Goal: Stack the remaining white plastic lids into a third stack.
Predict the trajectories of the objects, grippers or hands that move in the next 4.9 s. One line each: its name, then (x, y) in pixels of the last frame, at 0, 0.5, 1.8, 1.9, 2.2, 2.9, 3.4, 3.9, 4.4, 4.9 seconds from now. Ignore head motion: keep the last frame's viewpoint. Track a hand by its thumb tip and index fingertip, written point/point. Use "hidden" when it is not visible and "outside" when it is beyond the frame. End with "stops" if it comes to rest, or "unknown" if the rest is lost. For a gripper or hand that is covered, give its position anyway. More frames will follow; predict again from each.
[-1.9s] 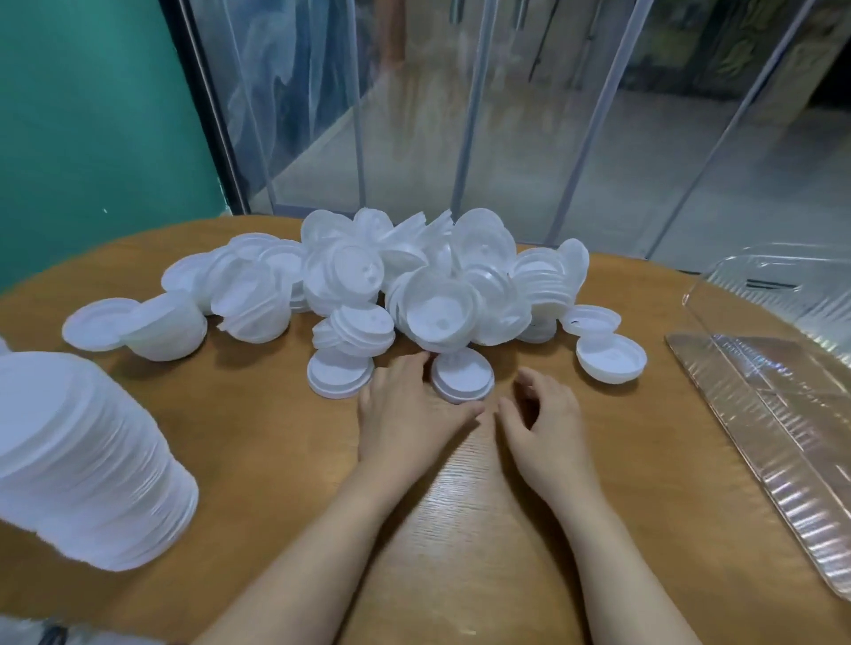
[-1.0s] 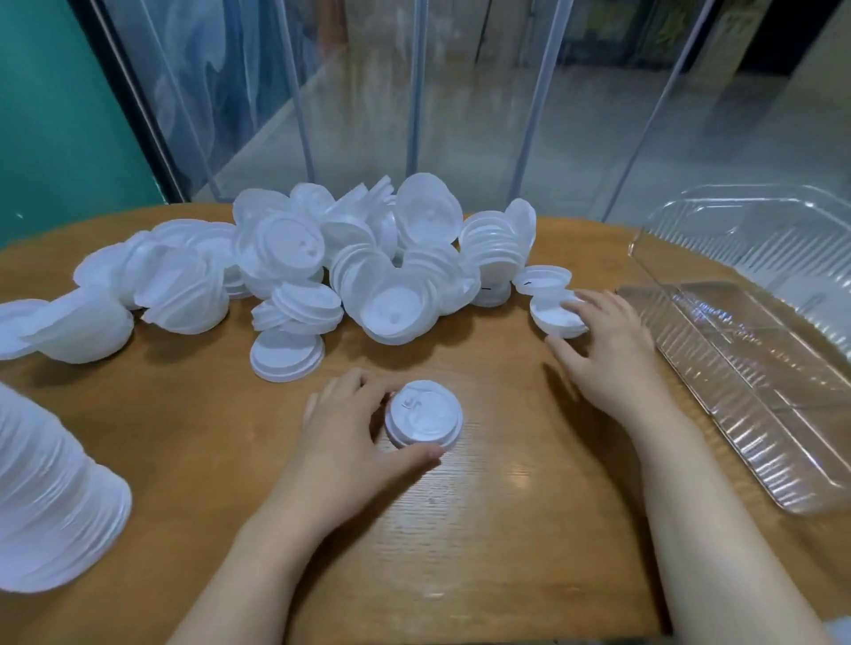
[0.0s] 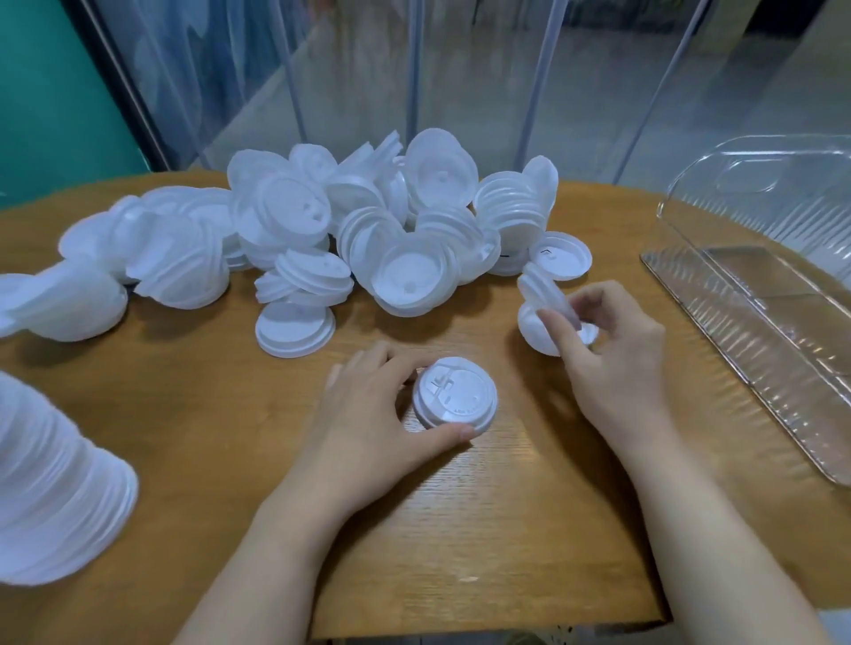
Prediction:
short stack of white plastic lids: (456, 395) (449, 411) hidden hidden hidden hidden hidden hidden hidden hidden
white plastic lid: (549, 295) (470, 370) (462, 395) (462, 395) (462, 395) (462, 395) (462, 395) hidden hidden hidden
white plastic lid: (549, 332) (549, 332) (554, 323) (555, 325) (560, 316) (549, 348) (500, 357) (480, 386) (474, 388) (468, 393)
left hand: (480, 435)/(449, 361) (484, 431)/(450, 369) (487, 445)/(452, 360) (489, 452)/(451, 355) (485, 455)/(453, 359) (486, 448)/(458, 360) (488, 448)/(461, 363) stops
right hand: (541, 314)/(561, 321) (490, 336)/(493, 347) (529, 329)/(546, 311) (530, 351)/(551, 313) (549, 335)/(548, 321) (527, 378)/(551, 322) (481, 408)/(492, 332) (470, 435)/(466, 347) (478, 405)/(469, 358) (460, 396)/(457, 355)

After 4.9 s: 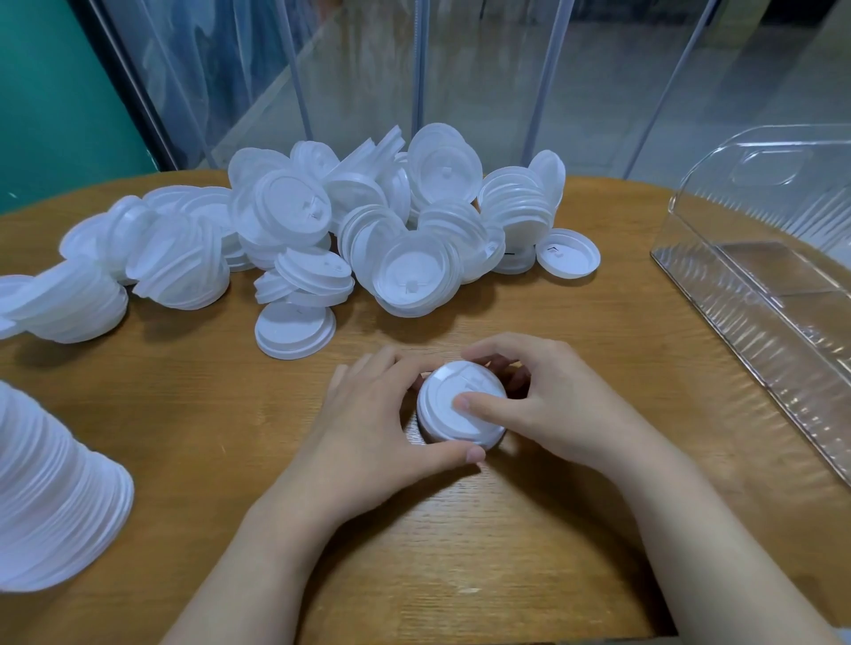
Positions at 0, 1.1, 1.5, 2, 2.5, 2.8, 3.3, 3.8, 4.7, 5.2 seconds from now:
white plastic lid: (463, 402) (376, 428) (376, 428) (376, 428) (376, 428) (376, 428) hidden hidden hidden hidden
white plastic lid: (414, 273) (430, 275) (492, 276) (514, 343) (498, 344) (494, 362) (429, 393) (428, 404) stops
white plastic lid: hidden hidden (437, 281) (437, 281) (437, 281) (437, 281) (437, 281) (437, 281) (442, 286) (477, 287)
left hand: (486, 461)/(461, 371) (412, 458)/(387, 372) (431, 461)/(404, 369) (447, 451)/(415, 363) (449, 458)/(416, 361) (434, 468)/(410, 369) (432, 467)/(412, 376) (437, 474)/(417, 368) (443, 465)/(422, 367) (448, 462)/(422, 363)
right hand: (459, 401)/(457, 359) (451, 311)/(452, 301) (480, 299)/(494, 302) (534, 313)/(527, 302) (485, 371)/(513, 319) (484, 386)/(511, 342) (434, 436)/(427, 359) (430, 427)/(430, 363) (464, 315)/(469, 310) (505, 296)/(492, 284)

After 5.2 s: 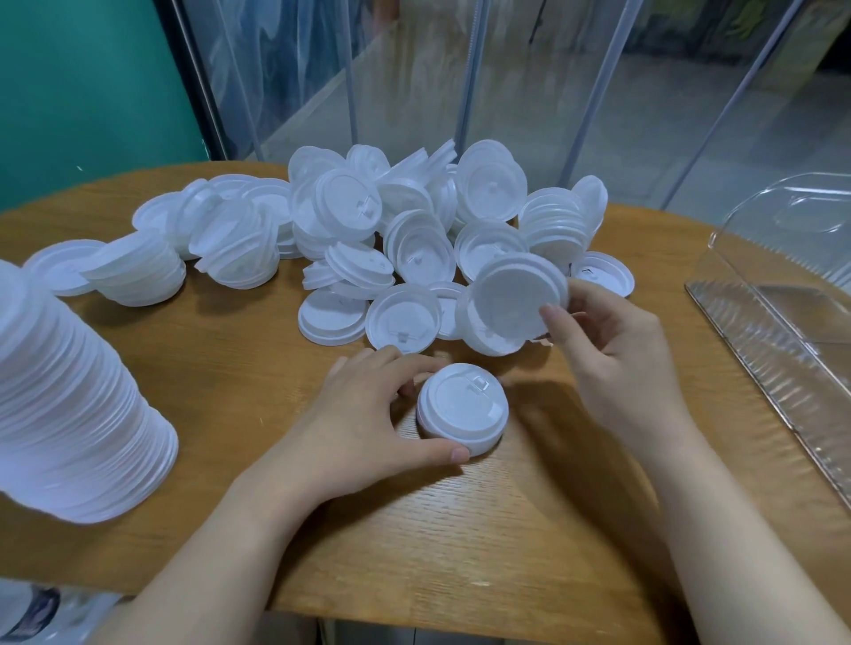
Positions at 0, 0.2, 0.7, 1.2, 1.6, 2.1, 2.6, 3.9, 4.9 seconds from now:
white plastic lid: (519, 295) (496, 342) (476, 390) (463, 397) (468, 399) (468, 399) (468, 399) hidden hidden
white plastic lid: hidden (538, 310) (538, 310) (538, 310) (536, 318) (550, 316) (562, 354) (470, 400) (477, 408)
left hand: (472, 458)/(454, 363) (472, 455)/(454, 366) (472, 454)/(453, 363) (474, 456)/(453, 356) (475, 449)/(452, 359) (481, 459)/(459, 342) (495, 453)/(467, 365) (476, 464)/(465, 372) (483, 466)/(473, 374)
right hand: (542, 307)/(532, 294) (532, 337)/(506, 342) (499, 366)/(480, 364) (484, 374)/(484, 373) (529, 331)/(535, 328) (539, 330)/(543, 338) (556, 342)/(574, 304) (477, 449)/(475, 359) (512, 352)/(508, 345)

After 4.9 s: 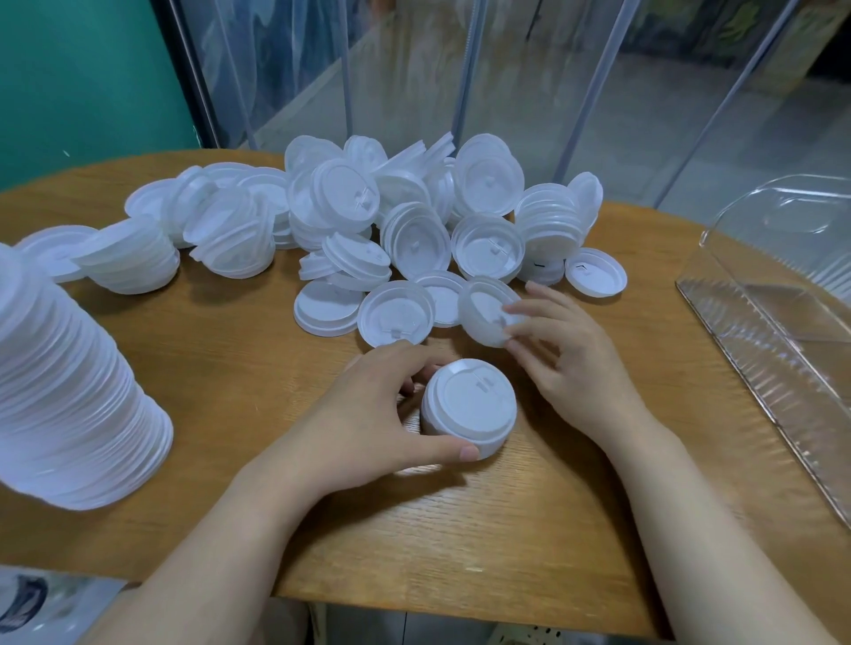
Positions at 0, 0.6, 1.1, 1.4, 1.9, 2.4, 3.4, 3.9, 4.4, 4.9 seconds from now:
white plastic lid: (489, 311) (525, 303) (546, 326) (548, 328) (542, 312) (483, 387) (475, 399) stops
white plastic lid: hidden (523, 339) (523, 339) (523, 339) (523, 339) (523, 339) (522, 320) (569, 325) (580, 333) (556, 333)
white plastic lid: hidden hidden hidden hidden hidden hidden hidden (522, 341) (530, 324) (505, 329)
right hand: (507, 345)/(503, 339) (521, 329)/(535, 330) (558, 307)/(561, 281) (517, 352)/(555, 290) (526, 335)/(549, 283) (473, 434)/(479, 357) (532, 346)/(528, 349) (573, 303)/(573, 331) (575, 328)/(609, 301) (529, 344)/(569, 325)

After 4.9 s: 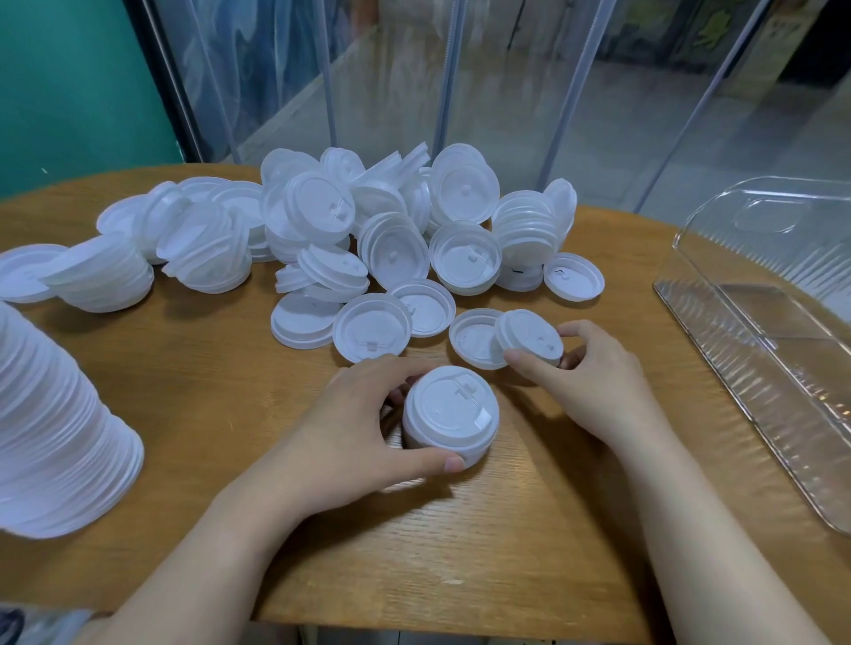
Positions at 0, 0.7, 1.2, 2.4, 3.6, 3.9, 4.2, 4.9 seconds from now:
white plastic lid: (529, 339) (502, 348) (450, 396) (446, 416) (446, 416) hidden hidden hidden
white plastic lid: (480, 338) (480, 338) (480, 338) (519, 327) (468, 385) (454, 406) (453, 405) (365, 426)
left hand: (464, 468)/(457, 372) (463, 471)/(458, 369) (470, 465)/(466, 385) (474, 469)/(457, 381) (469, 477)/(451, 382) (473, 477)/(452, 385) (476, 478)/(469, 367) (405, 500)/(388, 389)
right hand: (506, 350)/(547, 330) (494, 388)/(507, 323) (452, 453)/(456, 355) (526, 313)/(523, 348) (461, 425)/(468, 350) (454, 450)/(453, 377) (453, 461)/(450, 376) (411, 358)/(394, 315)

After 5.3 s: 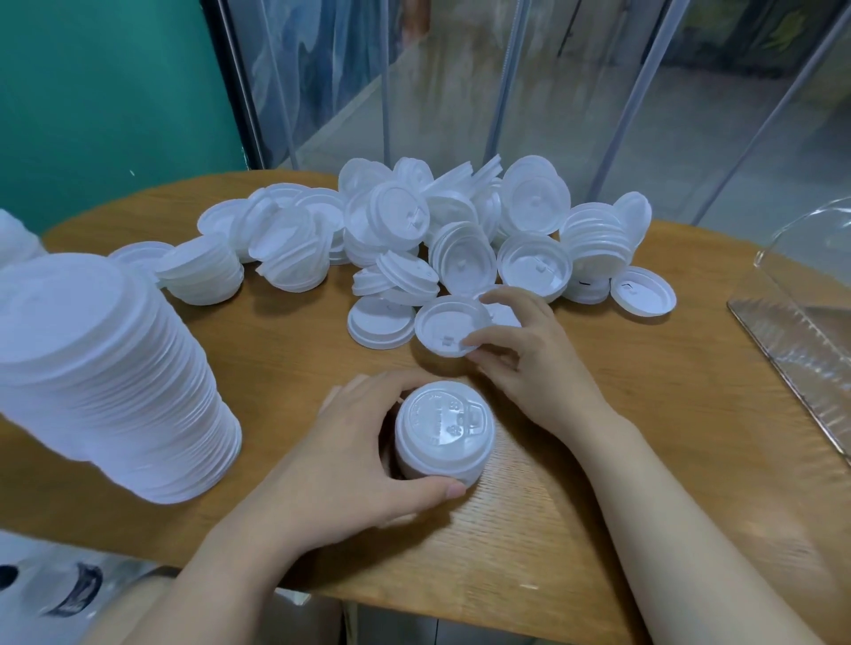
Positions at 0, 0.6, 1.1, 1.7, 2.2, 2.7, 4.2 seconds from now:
white plastic lid: (452, 326) (518, 320) (526, 320) (566, 346) (581, 371) (558, 344) (489, 401)
left hand: (463, 501)/(453, 393) (484, 487)/(469, 384) (492, 482)/(479, 378) (520, 455)/(491, 368) (522, 455)/(494, 370) (519, 456)/(496, 368) (519, 470)/(486, 357)
right hand: (470, 352)/(467, 346) (525, 322)/(534, 285) (508, 342)/(541, 286) (589, 329)/(590, 312) (552, 386)/(581, 336) (544, 376)/(561, 321) (503, 347)/(504, 342)

